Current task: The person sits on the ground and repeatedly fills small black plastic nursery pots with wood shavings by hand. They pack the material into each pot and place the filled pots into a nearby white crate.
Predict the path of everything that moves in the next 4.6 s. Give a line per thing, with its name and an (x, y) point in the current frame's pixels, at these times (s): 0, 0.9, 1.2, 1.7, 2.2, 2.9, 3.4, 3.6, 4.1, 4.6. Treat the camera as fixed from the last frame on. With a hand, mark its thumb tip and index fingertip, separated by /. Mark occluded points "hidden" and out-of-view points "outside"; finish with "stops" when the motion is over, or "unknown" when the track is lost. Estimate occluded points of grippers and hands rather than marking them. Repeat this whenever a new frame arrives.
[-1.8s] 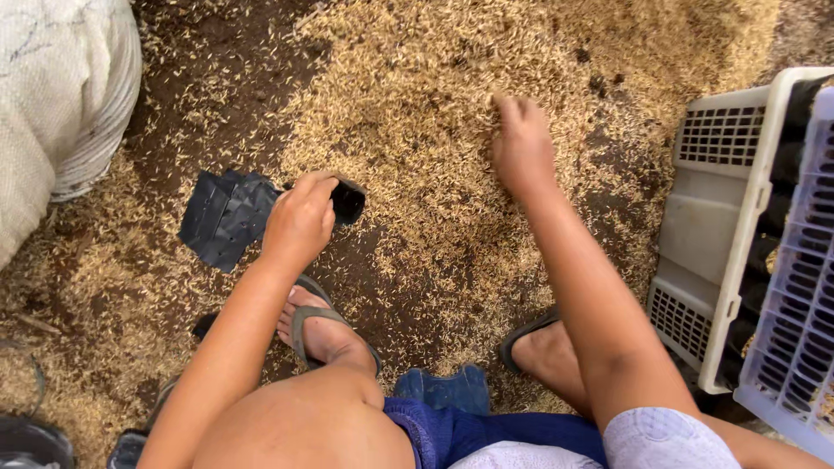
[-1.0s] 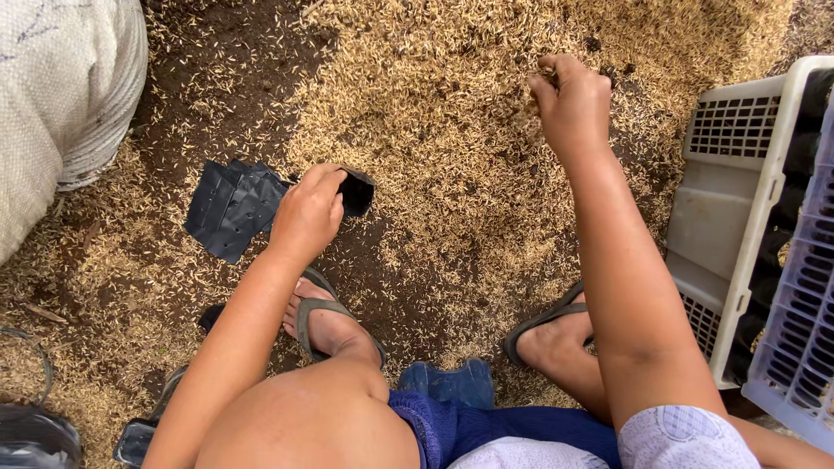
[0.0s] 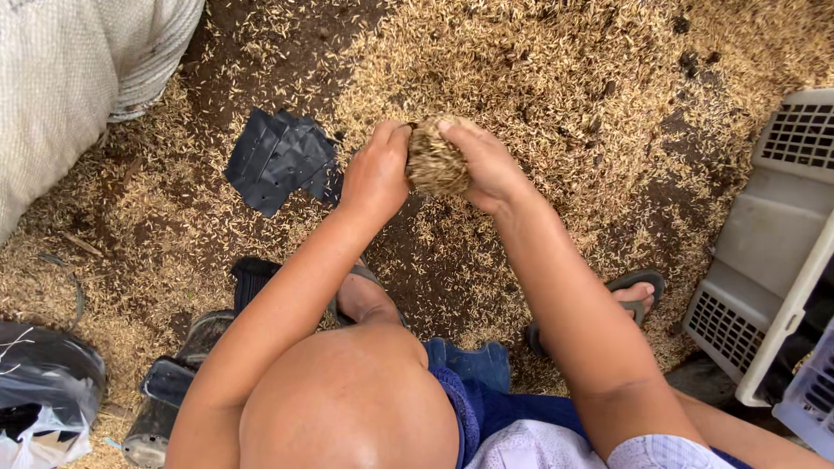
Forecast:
small black plastic nursery bag: (412, 146) (407, 153) (408, 157) (406, 158) (405, 161) (408, 156) (412, 149) (412, 155) stops
left hand: (394, 170)/(403, 138) (391, 171)/(397, 134) (390, 169)/(394, 138) (386, 169)/(392, 143) (389, 170)/(391, 148) (393, 166)/(395, 144) (401, 164)/(402, 137) (403, 166)/(403, 139) (399, 169)/(401, 142) (405, 156)/(394, 147)
right hand: (444, 124)/(429, 128) (507, 135)/(504, 108) (522, 88)/(534, 57) (595, 80)/(602, 78) (583, 91)/(588, 87) (601, 45)/(611, 54) (404, 192)/(416, 168) (424, 161)/(429, 159) (471, 285)/(475, 286) outside

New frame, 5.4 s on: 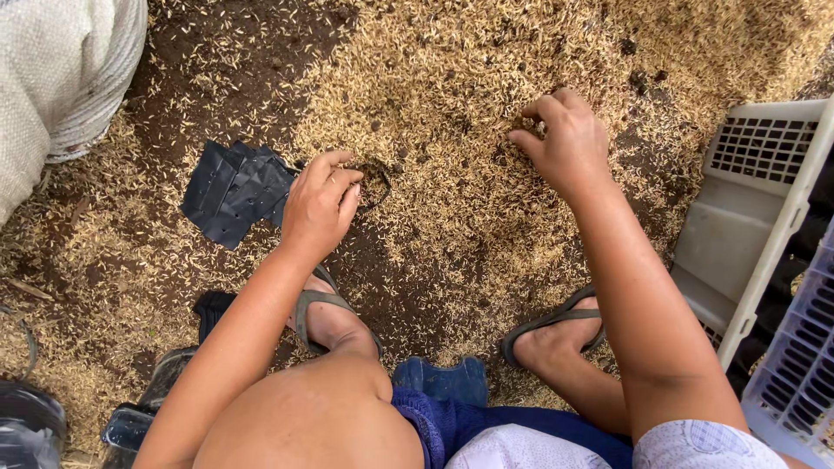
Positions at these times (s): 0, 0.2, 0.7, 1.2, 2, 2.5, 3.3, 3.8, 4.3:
left hand: (356, 190)/(356, 177) (355, 190)/(355, 177) (355, 196)/(355, 182) (357, 184)/(364, 163) (357, 178)/(336, 153) (355, 182)/(345, 163) (347, 188)/(341, 157) (359, 177)/(352, 155) (372, 163)/(368, 159)
right hand: (518, 135)/(530, 120) (520, 126)/(529, 116) (497, 145)/(536, 82) (540, 83)/(542, 61) (384, 165)/(399, 142) (415, 136)/(428, 81) (376, 180)/(360, 158) (377, 204)/(374, 186) (383, 189)/(387, 170)

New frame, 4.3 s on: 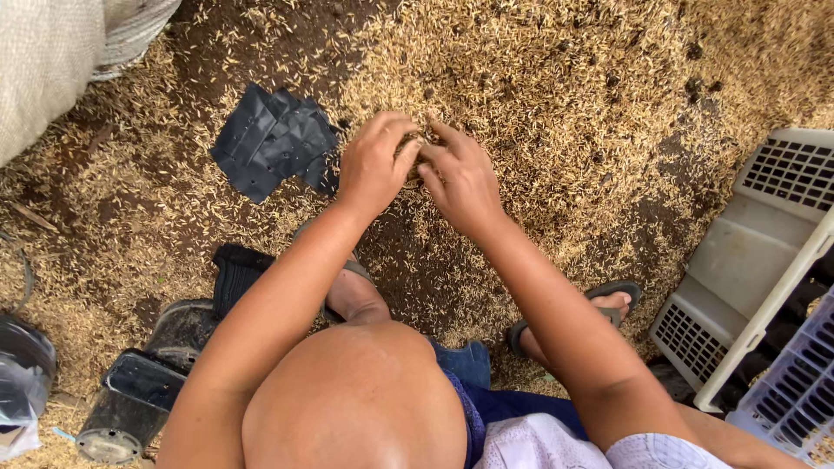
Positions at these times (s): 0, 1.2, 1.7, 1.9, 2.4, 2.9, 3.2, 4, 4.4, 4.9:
small black plastic nursery bag: (414, 149) (408, 165) (413, 156) (419, 165) (406, 167) (398, 164) (401, 164) (398, 159) (406, 163) (406, 161)
left hand: (414, 138)/(410, 134) (389, 145)/(386, 120) (407, 150)/(410, 132) (422, 153)/(421, 154) (392, 146)/(390, 124) (390, 196)/(393, 183) (386, 188)/(385, 186) (388, 154)/(385, 129) (399, 145)/(405, 139) (388, 164)/(382, 141)
right hand: (421, 166)/(427, 148) (406, 190)/(429, 165) (417, 179)/(424, 163) (418, 183)/(425, 181) (529, 168)/(551, 117) (452, 145)/(444, 143) (423, 174)/(416, 163) (402, 186)/(399, 165) (414, 180)/(409, 156) (395, 182)/(415, 139)

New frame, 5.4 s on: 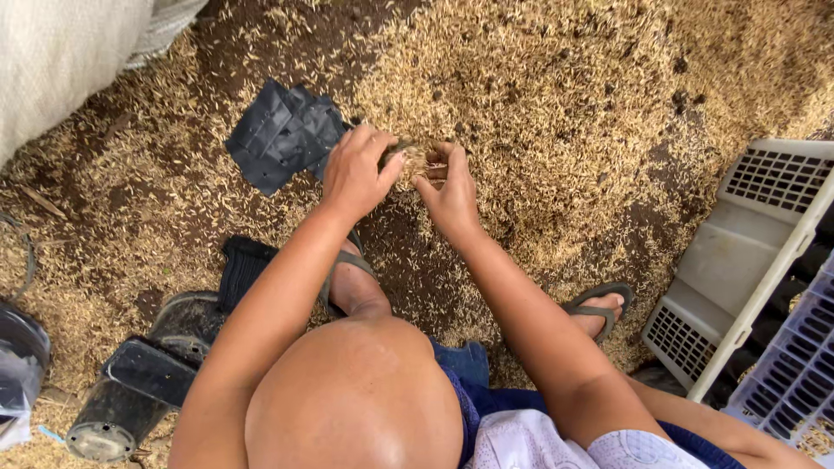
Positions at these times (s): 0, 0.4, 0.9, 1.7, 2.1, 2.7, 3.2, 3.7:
small black plastic nursery bag: (412, 163) (411, 162) (404, 165) (401, 173) (391, 165) (404, 177) (398, 177) (397, 180)
left hand: (398, 154)/(394, 138) (408, 151)/(408, 143) (387, 175)/(378, 143) (358, 134)/(354, 112) (386, 161)/(382, 140) (392, 173)/(385, 156) (388, 183)/(385, 150) (382, 188)/(378, 157)
right hand: (411, 178)/(436, 146) (417, 181)/(414, 155) (393, 182)/(409, 142) (508, 132)/(511, 121) (442, 156)/(442, 158) (409, 194)/(412, 162) (396, 167)/(402, 147) (398, 178)/(404, 159)

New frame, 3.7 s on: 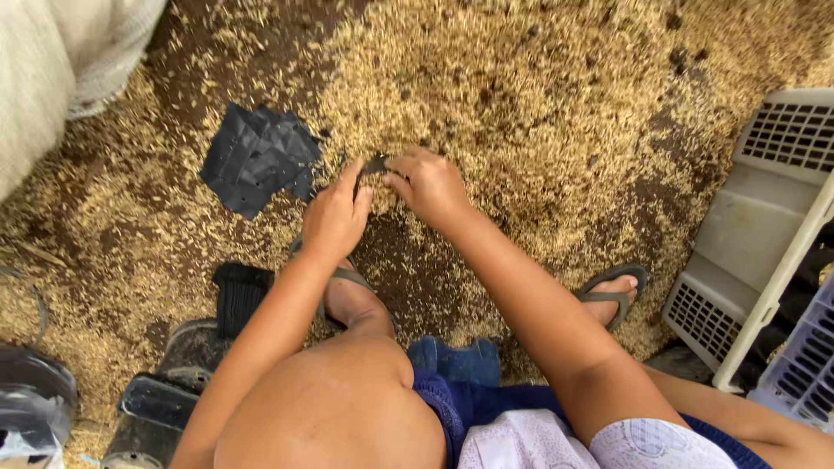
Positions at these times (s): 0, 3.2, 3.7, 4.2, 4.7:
left hand: (365, 191)/(357, 159) (202, 206)/(195, 190) (276, 163)/(257, 150) (279, 137)/(268, 133) (280, 144)/(251, 123)
right hand: (379, 178)/(384, 157) outside unknown

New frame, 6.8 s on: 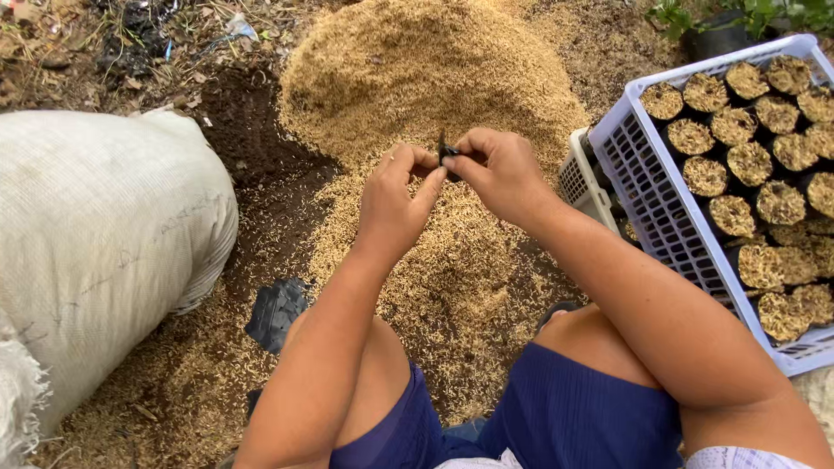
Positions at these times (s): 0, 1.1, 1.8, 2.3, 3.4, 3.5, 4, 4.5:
small black plastic nursery bag: (446, 158) (435, 167) (436, 166) (443, 179) (446, 176) (450, 175) (448, 167) (450, 165)
left hand: (445, 173)/(432, 165) (429, 177)/(433, 160) (431, 175)/(419, 183) (427, 183)/(418, 165) (420, 183)/(415, 145) (425, 179)/(429, 145) (419, 167)/(431, 155) (439, 181)/(416, 137)
right hand: (450, 160)/(461, 166) (449, 173)/(455, 170) (448, 176)/(460, 175) (466, 183)/(476, 178) (477, 175)/(465, 148) (476, 176)/(465, 149) (472, 166)/(467, 149) (479, 164)/(476, 152)

